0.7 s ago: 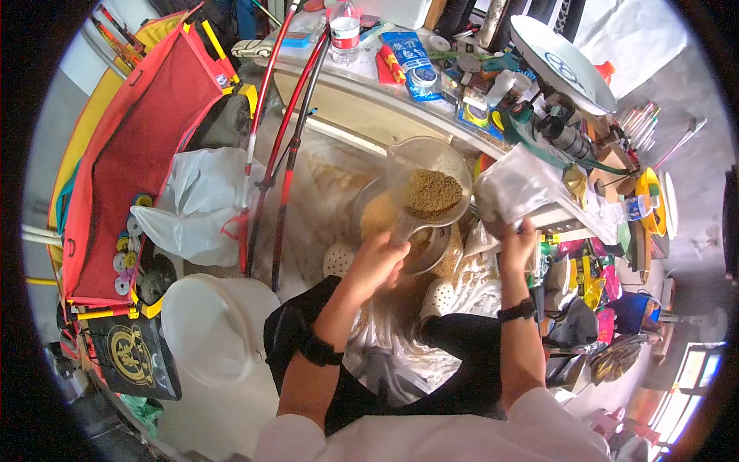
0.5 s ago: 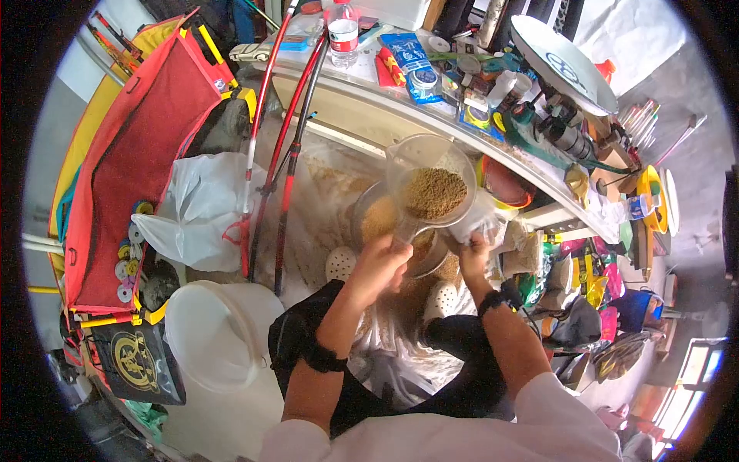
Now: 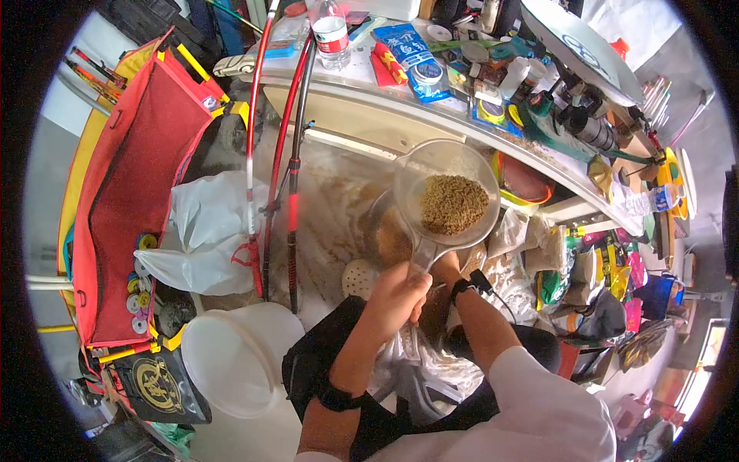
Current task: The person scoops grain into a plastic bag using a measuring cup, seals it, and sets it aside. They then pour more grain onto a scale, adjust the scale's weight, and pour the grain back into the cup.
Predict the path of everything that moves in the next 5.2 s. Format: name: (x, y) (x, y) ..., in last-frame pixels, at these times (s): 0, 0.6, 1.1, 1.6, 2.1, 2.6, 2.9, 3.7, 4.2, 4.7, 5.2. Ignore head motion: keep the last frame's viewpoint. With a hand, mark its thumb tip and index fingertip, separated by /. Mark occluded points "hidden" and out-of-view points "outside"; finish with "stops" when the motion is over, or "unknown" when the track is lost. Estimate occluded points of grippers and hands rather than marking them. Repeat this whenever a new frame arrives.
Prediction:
clear plastic measuring cup: (446, 196) (533, 202) (691, 202) (687, 75) (657, 39) (651, 33) (643, 29) (491, 198) (465, 189) (473, 194) (479, 196)
small clear plastic bag of grain: (472, 238) (418, 260) stops
metal sliding scale weight: hidden hidden hidden hidden hidden hidden hidden (653, 137) (653, 137) (640, 118) (646, 120)
left hand: (428, 277)/(427, 285) (496, 298)/(496, 302) (528, 330)/(529, 318) (496, 324)/(496, 310) (495, 321)/(494, 305) (494, 318)/(494, 304) (495, 318)/(497, 303) (513, 270)/(523, 255) (489, 254)/(496, 254) (492, 256)/(499, 255) (496, 260)/(500, 256)
right hand: (429, 252)/(431, 242) (504, 305)/(468, 288) (668, 259)/(661, 246) (691, 118)/(689, 130) (668, 90)/(668, 106) (663, 94)/(663, 102) (659, 99)/(662, 101) (528, 289)/(512, 285) (632, 151)/(647, 139) (615, 131)/(629, 114) (605, 138)/(617, 120)

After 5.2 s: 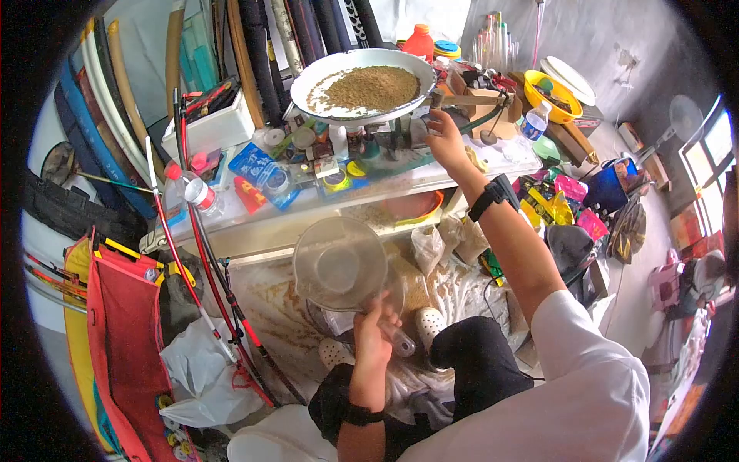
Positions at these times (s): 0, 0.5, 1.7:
metal sliding scale weight: (436, 102) (435, 99) (456, 100)
right hand: (427, 137)/(432, 110) (414, 125)/(421, 95) (463, 108)/(469, 91)

